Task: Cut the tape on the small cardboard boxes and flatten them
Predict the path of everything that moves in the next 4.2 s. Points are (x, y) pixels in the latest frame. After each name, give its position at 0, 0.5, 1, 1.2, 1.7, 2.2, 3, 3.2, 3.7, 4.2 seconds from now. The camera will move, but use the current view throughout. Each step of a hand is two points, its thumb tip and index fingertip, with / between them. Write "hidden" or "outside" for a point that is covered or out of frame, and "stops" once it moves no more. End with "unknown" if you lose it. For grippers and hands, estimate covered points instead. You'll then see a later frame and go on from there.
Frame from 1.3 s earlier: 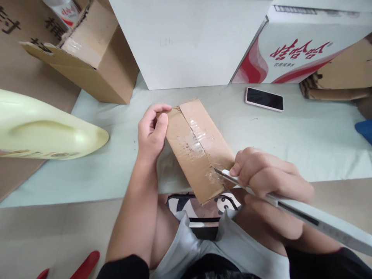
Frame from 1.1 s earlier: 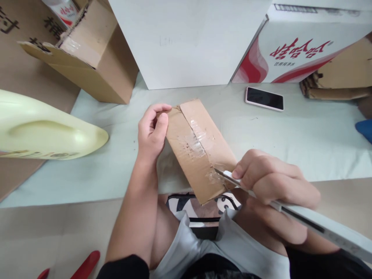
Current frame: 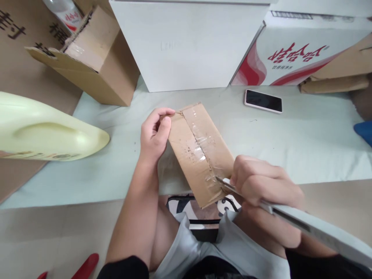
white utility knife: (296, 219) (306, 221) (305, 222) (305, 222) (306, 222) (299, 214) (296, 212) (296, 212) stops
right hand: (243, 199)/(266, 217) (250, 203)/(275, 220) (252, 204)/(275, 221) (251, 206)/(272, 220) (251, 203)/(272, 219) (246, 197)/(273, 213) (245, 196)/(269, 210) (243, 198)/(267, 210) (243, 198)/(268, 209) (243, 195)/(265, 209)

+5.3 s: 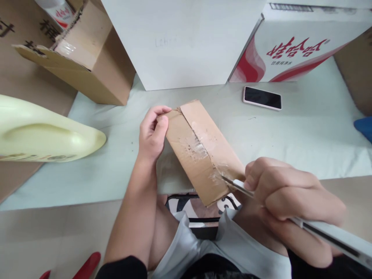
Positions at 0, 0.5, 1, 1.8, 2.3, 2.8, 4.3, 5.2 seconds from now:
small taped cardboard box: (202, 152) (205, 153) (205, 153) (202, 155) (178, 146) (182, 129) (197, 134) (196, 137)
white utility knife: (305, 225) (259, 153) (243, 129) (250, 132) (250, 132) (250, 132) hidden hidden

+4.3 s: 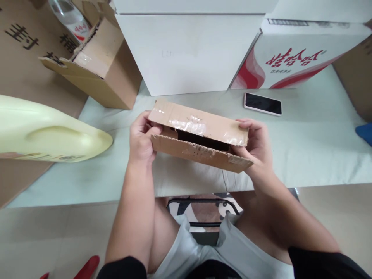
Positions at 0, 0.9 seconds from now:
left hand: (163, 121)/(154, 124) (170, 136)/(153, 120)

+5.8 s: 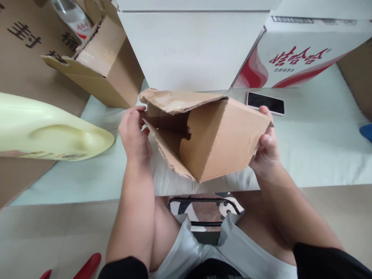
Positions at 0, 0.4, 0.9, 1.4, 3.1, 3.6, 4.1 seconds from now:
small taped cardboard box: (203, 136) (210, 123) (207, 122) (203, 122) (204, 143) (189, 131) (180, 120)
left hand: (137, 111)/(145, 110) (165, 125)/(170, 121) (176, 130)/(174, 131) (178, 126)/(170, 117) unknown
right hand: (260, 136)/(262, 111) (245, 136)/(270, 122) (234, 137)/(254, 124) (234, 135)/(249, 124) (265, 124)/(262, 131) (226, 137)/(235, 122) (230, 133)/(239, 119)

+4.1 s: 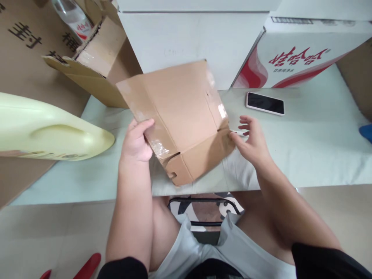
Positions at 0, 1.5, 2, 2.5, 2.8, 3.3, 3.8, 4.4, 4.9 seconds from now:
small taped cardboard box: (180, 120) outside outside (354, 56) stops
small cardboard box with notched flaps: (105, 62) (105, 62) (105, 62) (105, 62) (105, 62) (106, 70) (162, 134) (185, 142) (183, 128)
left hand: (155, 120)/(149, 114) (139, 108)/(152, 112) (157, 110)/(168, 115) (135, 106)/(145, 115) (97, 112)/(111, 124) (66, 130)/(85, 143) (89, 126)/(100, 123) (148, 106)/(161, 108) (121, 116)/(124, 119)
right hand: (230, 133)/(239, 119) outside outside (280, 107)/(282, 102) (179, 113)/(171, 110) (100, 100)/(97, 84) (214, 166)/(206, 179) (244, 183)/(233, 190) (234, 160)/(227, 162)

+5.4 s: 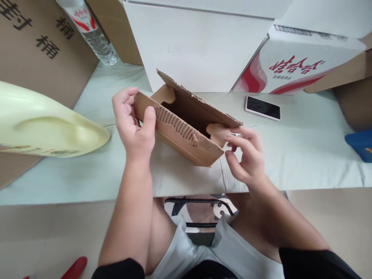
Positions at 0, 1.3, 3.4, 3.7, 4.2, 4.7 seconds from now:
white utility knife: (236, 136) (236, 136) (289, 108) (291, 136) (253, 158) (243, 170)
small cardboard box with notched flaps: (186, 124) (186, 104) hidden (191, 122) stops
right hand: (226, 151)/(219, 137) (236, 152)/(232, 117) (266, 117)/(269, 114) (261, 140)/(269, 139) (220, 141)/(225, 150) (216, 150)/(222, 157)

